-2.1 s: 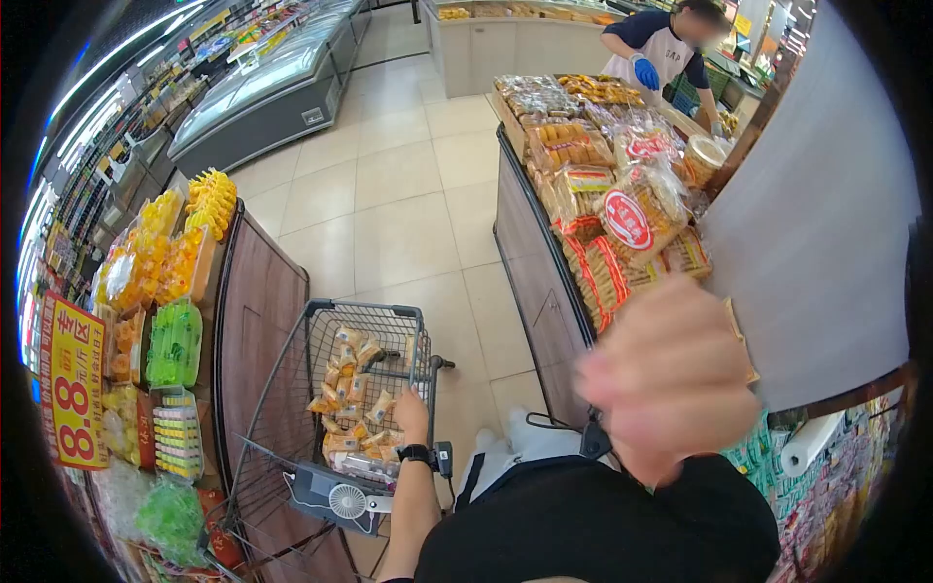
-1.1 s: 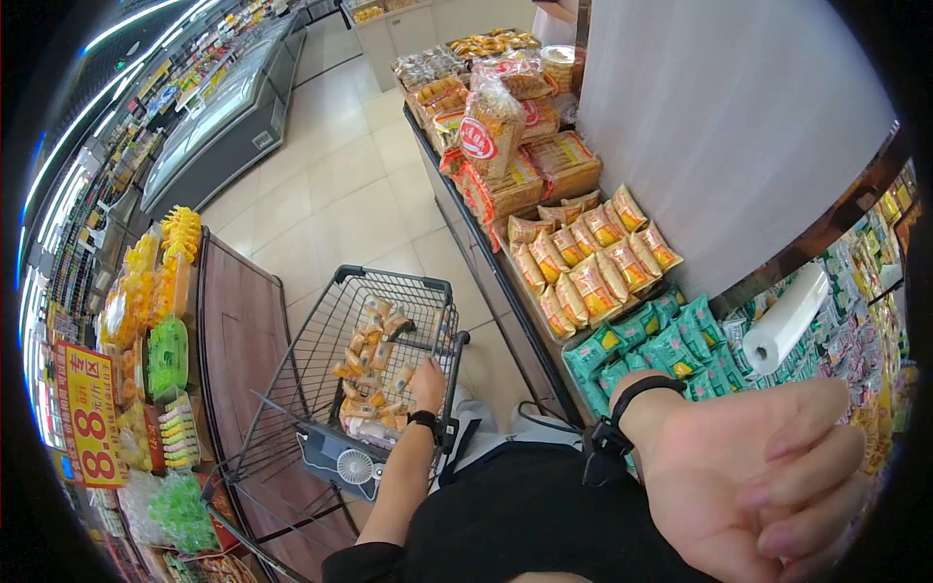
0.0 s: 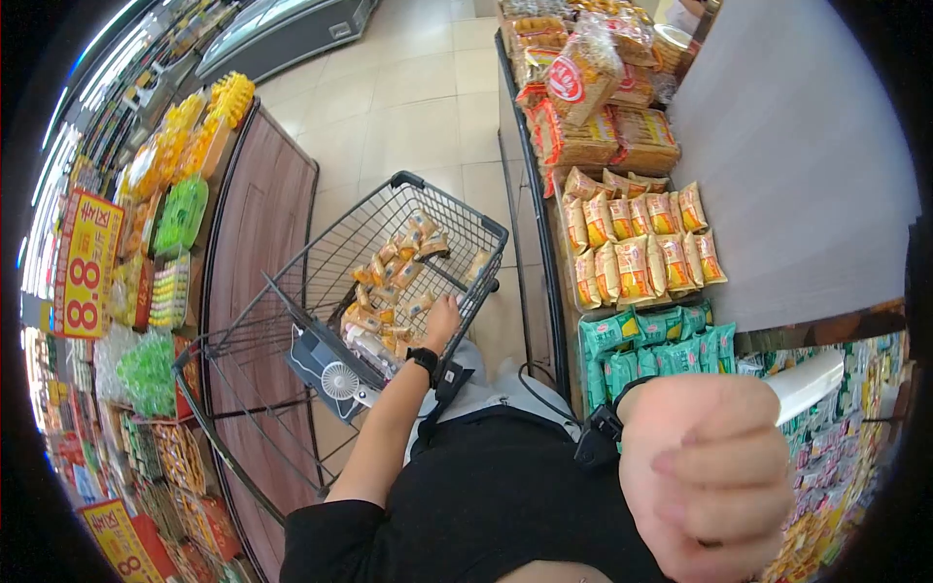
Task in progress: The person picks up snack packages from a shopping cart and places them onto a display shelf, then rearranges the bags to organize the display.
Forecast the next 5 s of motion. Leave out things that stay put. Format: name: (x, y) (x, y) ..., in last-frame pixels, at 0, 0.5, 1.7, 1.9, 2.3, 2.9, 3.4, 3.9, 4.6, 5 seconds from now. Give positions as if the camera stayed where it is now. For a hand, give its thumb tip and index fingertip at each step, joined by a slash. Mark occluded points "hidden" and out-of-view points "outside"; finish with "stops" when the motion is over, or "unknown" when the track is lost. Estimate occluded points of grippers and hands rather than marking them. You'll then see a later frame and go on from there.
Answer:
yellow-orange snack packet: hidden hidden (410, 272) (448, 222) (499, 219) (617, 172) (688, 188) (692, 200) (685, 206) (681, 209)
left hand: (454, 298)/(451, 303) (433, 297)/(429, 299) (419, 266)/(429, 269) (433, 218)/(442, 218) (471, 214)/(479, 206) (602, 193)/(602, 170) (673, 210)/(684, 189) (670, 221)/(679, 203) (532, 178)/(542, 174) (416, 262)/(422, 260)
right hand: outside/(653, 562) (462, 248)/(454, 244) (458, 283)/(460, 283) (479, 251)/(481, 242) (509, 230)/(518, 218) (623, 191)/(635, 176) (694, 195)/(702, 186) (692, 211)/(695, 204) (659, 184)/(668, 167) (502, 259)/(498, 238)

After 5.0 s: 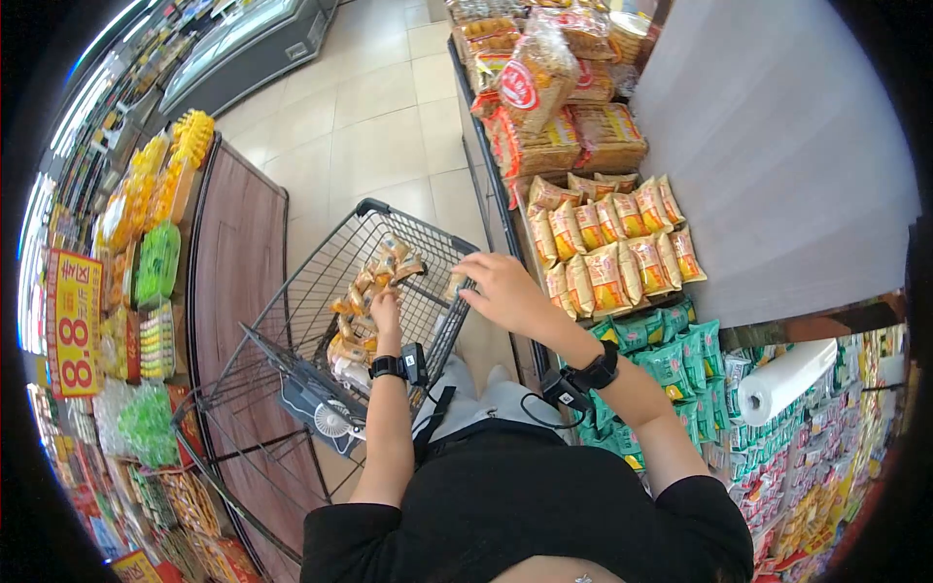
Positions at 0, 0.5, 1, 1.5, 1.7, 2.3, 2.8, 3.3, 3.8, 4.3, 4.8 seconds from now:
yellow-orange snack packet: hidden hidden hidden hidden hidden (379, 275) (410, 231) (532, 213) (630, 198) (603, 199) (591, 192)
left hand: (388, 291)/(393, 288) (390, 326)/(394, 324) (374, 296)/(361, 301) (375, 313)/(364, 302) (373, 322)/(366, 312) (362, 305)/(360, 304) (395, 248)/(393, 230) (501, 273)/(501, 236) (579, 215)/(581, 192) (563, 200)/(568, 194) (548, 192)/(551, 192)
right hand: (464, 294)/(458, 272) (441, 341)/(436, 327) (440, 361)/(434, 348) (440, 359)/(435, 346) (447, 367)/(444, 353) (439, 368)/(439, 360) (452, 284)/(444, 286) (536, 235)/(531, 220) (638, 215)/(641, 196) (619, 215)/(624, 200) (610, 209)/(614, 207)

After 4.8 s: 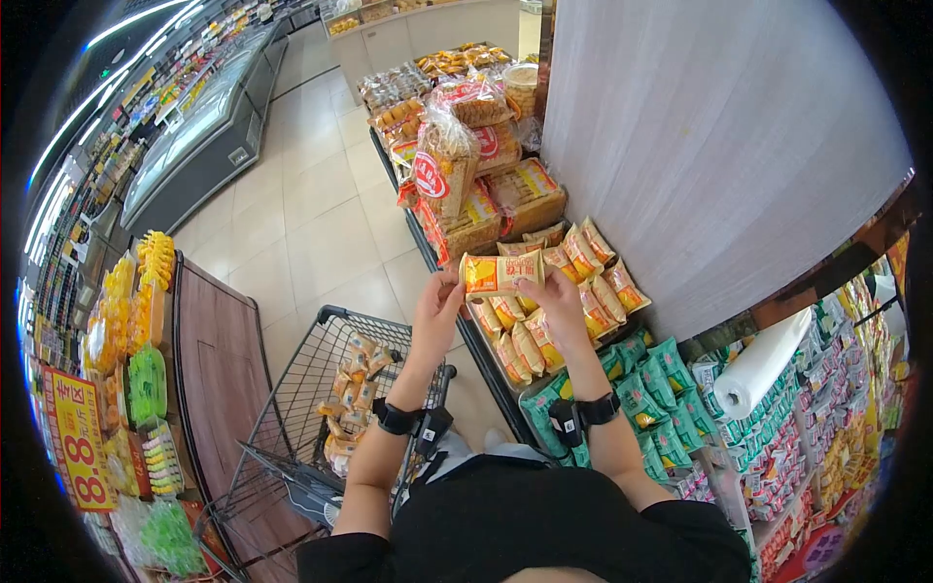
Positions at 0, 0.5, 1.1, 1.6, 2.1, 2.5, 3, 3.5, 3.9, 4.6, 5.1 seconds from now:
yellow-orange snack packet: (501, 273) (508, 273) (574, 229) (563, 254) (564, 252) (581, 249) (575, 251) (597, 245) (594, 244) (597, 247) (588, 246)
left hand: (462, 285)/(465, 283) (467, 286)/(470, 277) (540, 278)/(540, 247) (555, 283)/(562, 259) (544, 257)/(541, 238) (553, 263)/(553, 249) (553, 252)/(554, 247) (548, 256)/(547, 241) (543, 257)/(546, 242) (551, 256)/(551, 248) (552, 250)/(551, 240)
right hand: (522, 283)/(529, 278) (528, 289)/(531, 267) (571, 238)/(597, 216) (569, 260)/(573, 246) (572, 255)/(579, 244) (577, 257)/(589, 243) (571, 264)/(586, 246) (597, 253)/(612, 245) (591, 256)/(608, 244) (592, 260)/(611, 248) (585, 258)/(605, 242)

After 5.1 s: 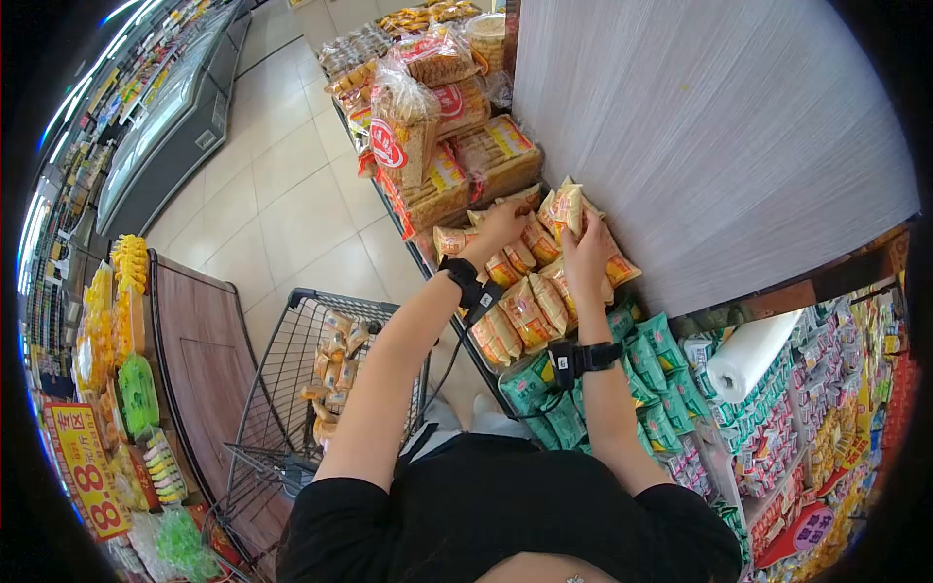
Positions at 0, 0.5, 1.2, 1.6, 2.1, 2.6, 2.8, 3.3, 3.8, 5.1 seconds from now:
yellow-orange snack packet: (569, 211) (561, 206) (551, 225) (546, 223) (543, 230) stops
yellow-orange snack packet: hidden hidden hidden hidden hidden hidden hidden (308, 394) (314, 391) (446, 314)
left hand: (528, 217)/(527, 205) (535, 221)/(535, 203) (444, 232)/(448, 220) (374, 266)/(381, 254) (317, 359)/(319, 352) (346, 396)/(348, 395) (333, 388)/(332, 388) (312, 385)/(306, 383) (316, 383)/(314, 389) (410, 381)/(421, 360)
right hand: (564, 228)/(587, 210) (559, 223)/(580, 201) (545, 235)/(556, 214) (543, 228)/(554, 208) (373, 372)/(360, 362) (375, 410)/(367, 403) (377, 412)/(371, 406) (383, 407)/(378, 404) (381, 408)/(374, 402) (452, 325)/(465, 273)

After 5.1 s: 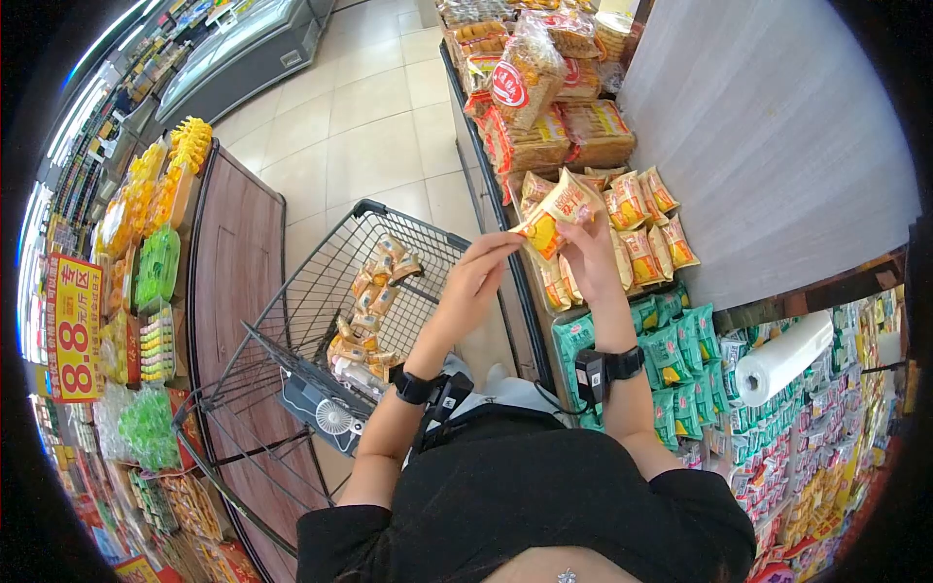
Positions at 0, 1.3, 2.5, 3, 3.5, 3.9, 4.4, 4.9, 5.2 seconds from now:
yellow-orange snack packet: (557, 214) (623, 192) hidden hidden hidden hidden hidden hidden hidden
yellow-orange snack packet: hidden hidden hidden (383, 298) (383, 298) (390, 298) (382, 245) (507, 226) (542, 230)
left hand: (502, 268)/(522, 248) (595, 217)/(616, 199) (395, 245)/(401, 236) (385, 309)/(389, 308) (384, 300)/(384, 300) (395, 306)/(394, 302) (391, 256)/(392, 247) (495, 252)/(509, 244) (512, 285)/(527, 284)
right hand: (560, 224)/(577, 190) (615, 209)/(620, 194) (553, 193)/(549, 180) (447, 285)/(442, 272) (445, 309)/(442, 303) (452, 301)/(448, 296) (447, 280)/(442, 275) (537, 213)/(517, 202) (552, 229)/(576, 191)

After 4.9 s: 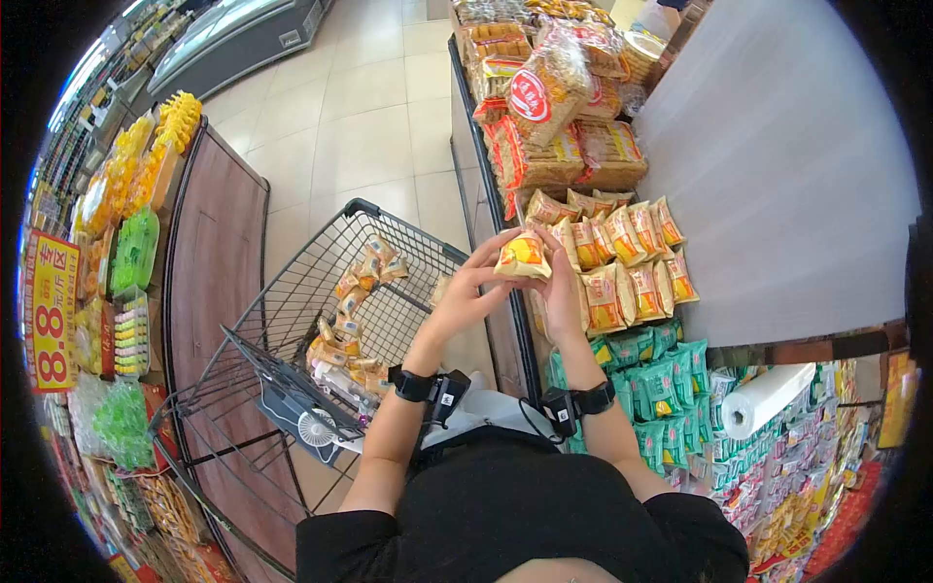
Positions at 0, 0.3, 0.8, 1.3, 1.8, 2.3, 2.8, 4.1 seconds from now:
yellow-orange snack packet: (523, 257) (563, 266) (677, 234) (648, 216) (607, 231) (610, 231) (608, 229) (586, 244)
left hand: (512, 286)/(528, 279) (530, 325)/(545, 325) (556, 267)/(566, 262) (581, 234)/(588, 219) (590, 246)/(592, 217) (592, 248)/(603, 216) (597, 247)/(607, 220) (381, 327)/(385, 326)
right hand: (559, 248)/(536, 231) (576, 270)/(601, 229) (683, 245)/(709, 237) (653, 225)/(676, 205) (606, 236)/(611, 228) (612, 237)/(616, 222) (611, 233)/(613, 229) (433, 330)/(429, 322)

